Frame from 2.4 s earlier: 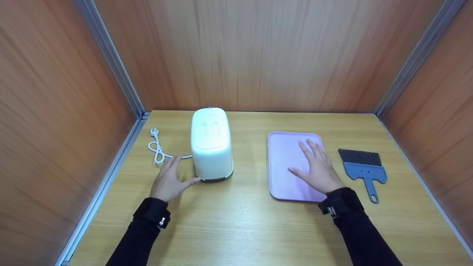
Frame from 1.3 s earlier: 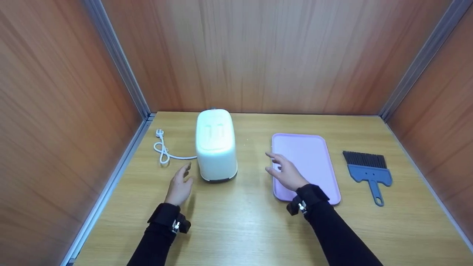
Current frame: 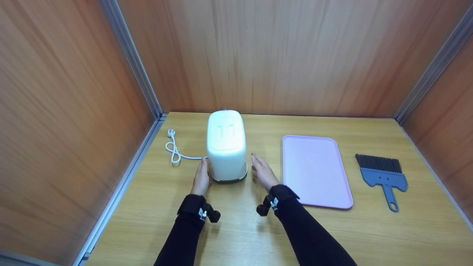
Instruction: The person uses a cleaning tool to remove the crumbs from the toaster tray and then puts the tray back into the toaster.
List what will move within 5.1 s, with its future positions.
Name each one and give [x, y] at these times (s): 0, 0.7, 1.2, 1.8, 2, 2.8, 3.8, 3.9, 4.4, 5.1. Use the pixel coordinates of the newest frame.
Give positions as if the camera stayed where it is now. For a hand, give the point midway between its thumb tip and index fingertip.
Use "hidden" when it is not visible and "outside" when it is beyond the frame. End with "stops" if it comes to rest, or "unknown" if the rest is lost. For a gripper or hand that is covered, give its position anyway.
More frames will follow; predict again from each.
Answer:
left hand: [200, 158] [204, 156] [204, 157] [206, 155] [206, 154] [208, 148] stops
right hand: [249, 156] [245, 158] [243, 159] [244, 157] [244, 155] [245, 151] [255, 169] [252, 173] [233, 179] [229, 174]

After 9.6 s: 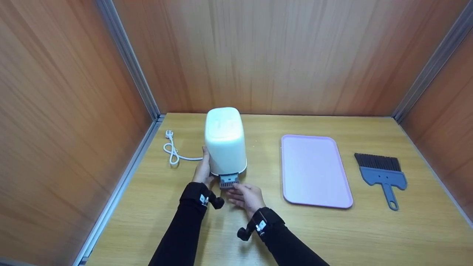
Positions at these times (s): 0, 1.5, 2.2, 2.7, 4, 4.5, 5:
metal crumb tray with gray handle: [229, 180] [229, 189] [231, 193] [231, 196] [258, 197] [264, 192] [266, 192]
right hand: [229, 186] [229, 202] [230, 210] [232, 215] [259, 218] [265, 213] [266, 212]

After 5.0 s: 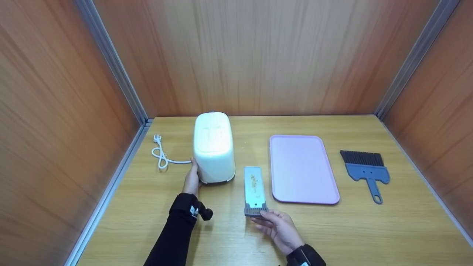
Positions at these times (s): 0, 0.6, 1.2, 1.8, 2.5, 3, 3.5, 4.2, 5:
metal crumb tray with gray handle: [255, 191] [261, 187] [266, 182] [272, 178] [275, 168] [277, 165] stops
left hand: [194, 158] [193, 160] [187, 156] [213, 151] [255, 168] [265, 175] stops
right hand: [256, 211] [261, 206] [266, 201] [271, 197] [273, 188] [273, 185] [271, 184] [272, 184] [280, 186]

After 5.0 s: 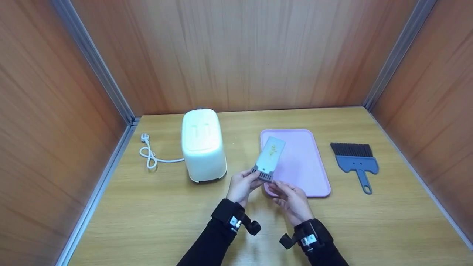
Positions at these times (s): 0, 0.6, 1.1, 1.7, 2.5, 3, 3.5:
left hand: [257, 171] [251, 169] [247, 168] [248, 167] [249, 166] [245, 168] [246, 168]
right hand: [271, 182] [301, 175] [337, 168] [360, 176] [360, 184] [362, 186] [366, 186]

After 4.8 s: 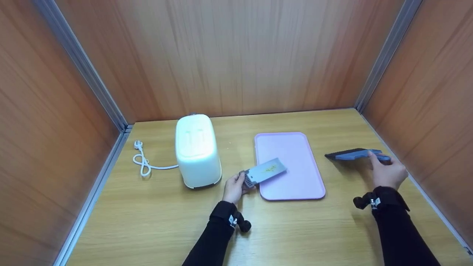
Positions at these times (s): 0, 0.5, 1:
blue hand brush: [358, 154] [358, 143] [326, 137]
right hand: [370, 154] [371, 139] [349, 129]

